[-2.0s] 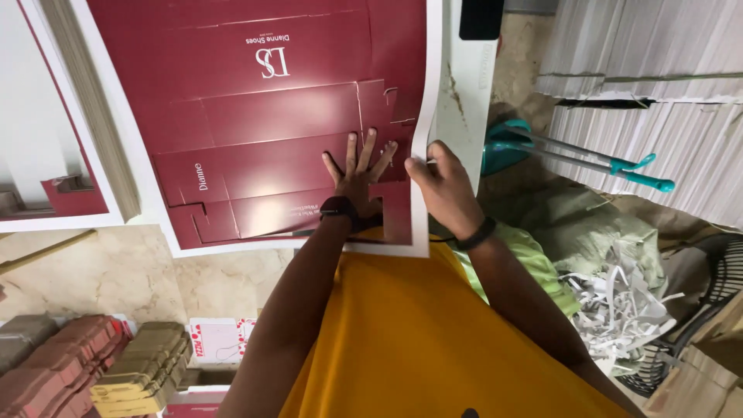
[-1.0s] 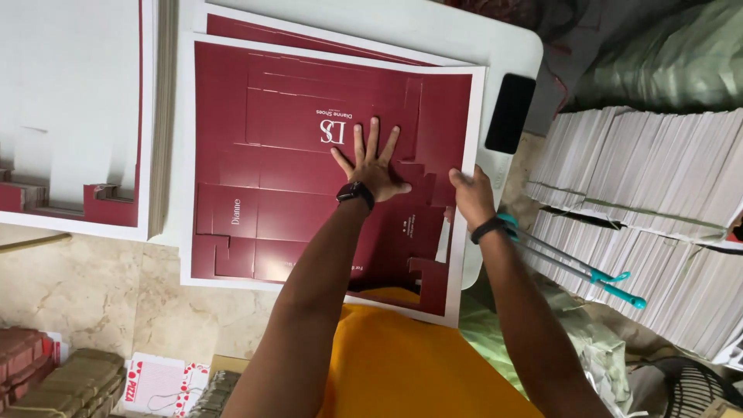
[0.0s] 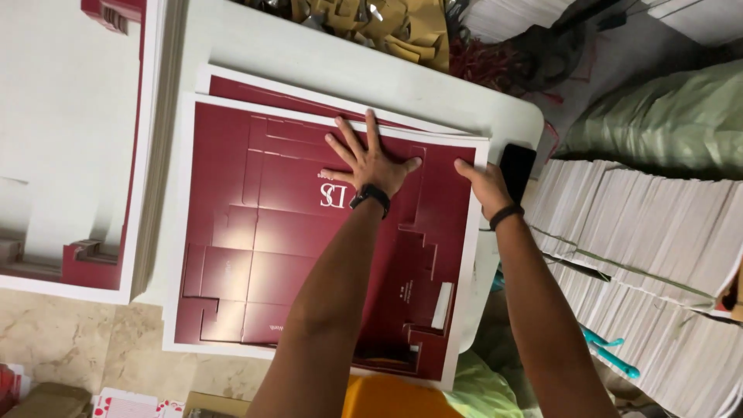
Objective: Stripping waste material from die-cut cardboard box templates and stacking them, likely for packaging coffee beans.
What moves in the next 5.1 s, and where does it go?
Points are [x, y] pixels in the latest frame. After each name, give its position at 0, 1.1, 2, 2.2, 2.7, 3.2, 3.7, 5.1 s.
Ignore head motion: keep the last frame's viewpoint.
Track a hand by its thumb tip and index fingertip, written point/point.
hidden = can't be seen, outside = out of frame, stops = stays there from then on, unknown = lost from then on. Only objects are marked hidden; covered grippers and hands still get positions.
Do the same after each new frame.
maroon and white cardboard waste frame: [327, 235] [318, 240] [284, 225] [291, 228] [298, 229] [288, 234] [297, 240] [312, 262]
left hand: [418, 165]/[366, 111] [179, 142]/[166, 135] [176, 195]/[164, 169] [178, 222]/[170, 208] [180, 230]/[170, 222] [181, 246]/[173, 238] [175, 262]/[156, 256] [158, 278]/[133, 263]
right hand: [450, 159]/[457, 161] [483, 208]/[505, 191] [246, 183]/[255, 206] [198, 238]/[215, 259] [196, 239]/[208, 263] [190, 260]/[216, 278] [224, 267]/[236, 264] [405, 341]/[419, 323]

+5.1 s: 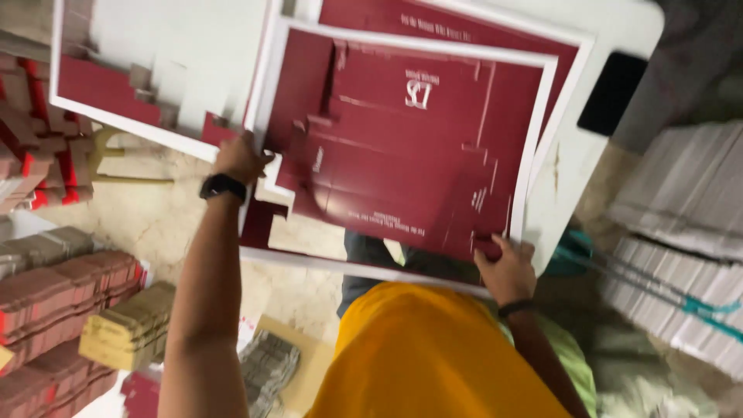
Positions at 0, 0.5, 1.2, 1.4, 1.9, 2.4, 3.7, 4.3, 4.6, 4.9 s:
maroon die-cut shoe box blanks: [404, 145] [410, 146] [421, 131] stops
maroon and white cardboard waste frame: [395, 157] [404, 142] [283, 84] [215, 100] [151, 57] [148, 31] [212, 26] [232, 23] stops
left hand: [268, 154]/[252, 140] [251, 159]/[238, 143] [53, 263]/[26, 249] [5, 275]/outside outside [41, 107]/[37, 114] [138, 116]/[136, 126] [139, 76]/[118, 60] [137, 78]/[139, 73] [140, 75]/[142, 78]
right hand: [475, 248]/[491, 236] [489, 256]/[507, 234] [413, 197]/[422, 161] [337, 146]/[327, 108] outside outside outside outside outside outside

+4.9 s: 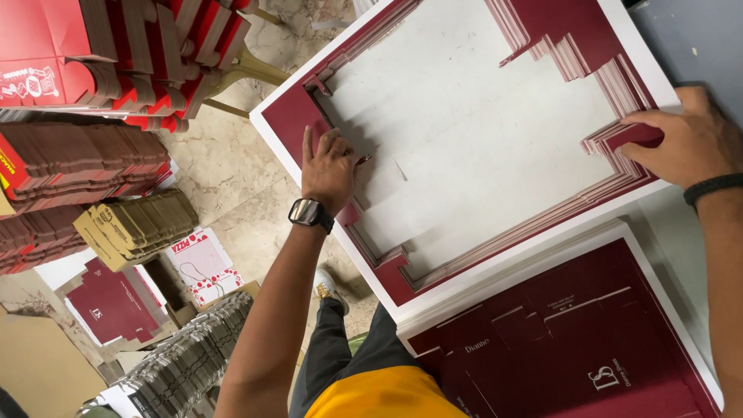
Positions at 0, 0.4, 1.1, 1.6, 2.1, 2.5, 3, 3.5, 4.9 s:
maroon die-cut shoe box blanks: [563, 380] [563, 380] [563, 380] [563, 380] [563, 380] [563, 380] [563, 380] [536, 378] [541, 404]
maroon and white cardboard waste frame: [464, 134] [455, 134] [449, 134] [449, 133] [438, 138] [415, 165] stops
left hand: [360, 168]/[355, 161] [361, 167]/[359, 162] [385, 210]/[380, 182] [418, 312]/[409, 258] [417, 335]/[410, 285] [354, 376]/[353, 351] [374, 407]/[379, 387] outside/[439, 393] outside
right hand: [626, 151]/[627, 123] [616, 161]/[625, 119] [618, 164]/[622, 122] [609, 167]/[618, 122] [601, 306]/[634, 288] outside outside outside outside

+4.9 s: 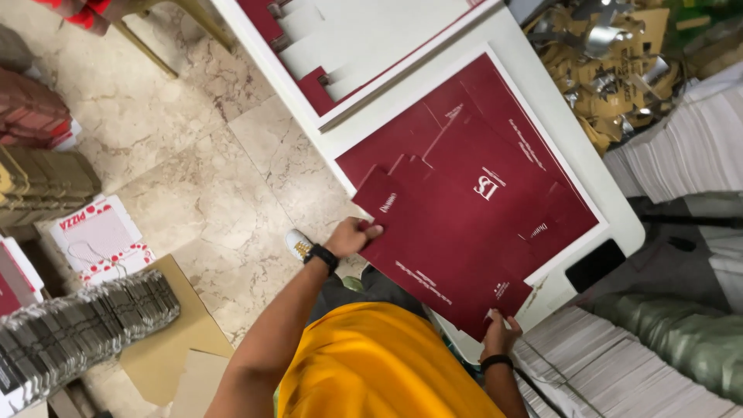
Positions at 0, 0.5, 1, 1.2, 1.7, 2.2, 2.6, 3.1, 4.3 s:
maroon die-cut shoe box blanks: [459, 226] [418, 205] [159, 179] [145, 245] outside outside outside outside [2, 269]
left hand: [382, 226]/[368, 241] [315, 315]/[328, 299] outside/[9, 336] outside/[21, 355] outside outside outside outside [7, 330]/outside

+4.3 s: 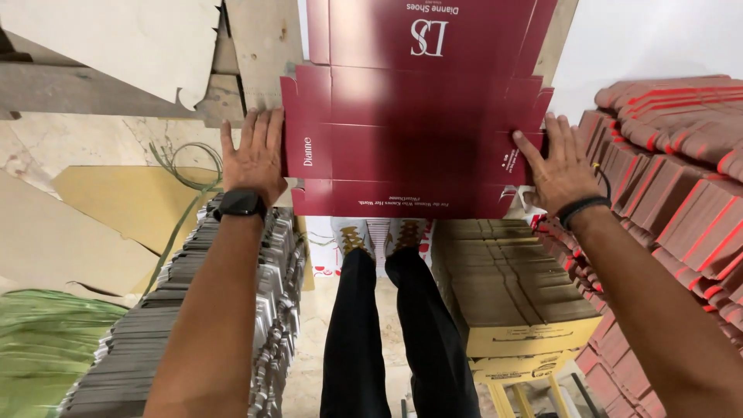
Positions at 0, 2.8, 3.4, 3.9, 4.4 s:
left hand: [272, 174]/[279, 107] outside outside outside outside

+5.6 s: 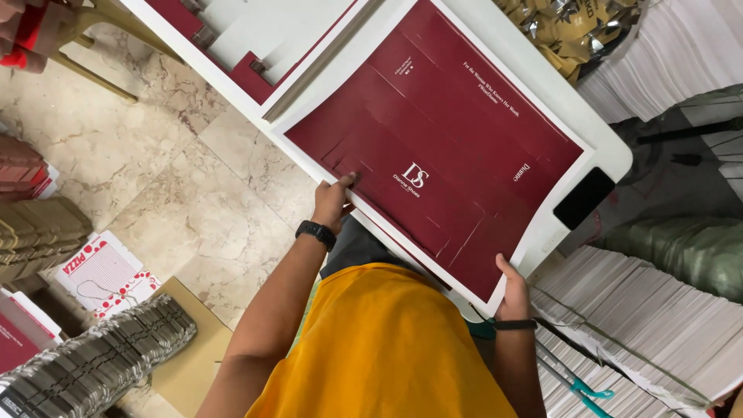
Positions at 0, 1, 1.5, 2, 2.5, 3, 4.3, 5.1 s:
batch of maroon printed sheets with white borders: [435, 157] [465, 128] [458, 145] [452, 160] [418, 187] [419, 168] [409, 161] [413, 167]
left hand: [354, 173]/[342, 179] [447, 46]/[411, 68] unknown
right hand: [498, 255]/[491, 249] [493, 251]/[462, 250] [538, 190]/[616, 190] [480, 252]/[477, 248] [467, 281]/[461, 289] [471, 266]/[470, 275] [453, 287]/[446, 294] [474, 311]/[445, 298]

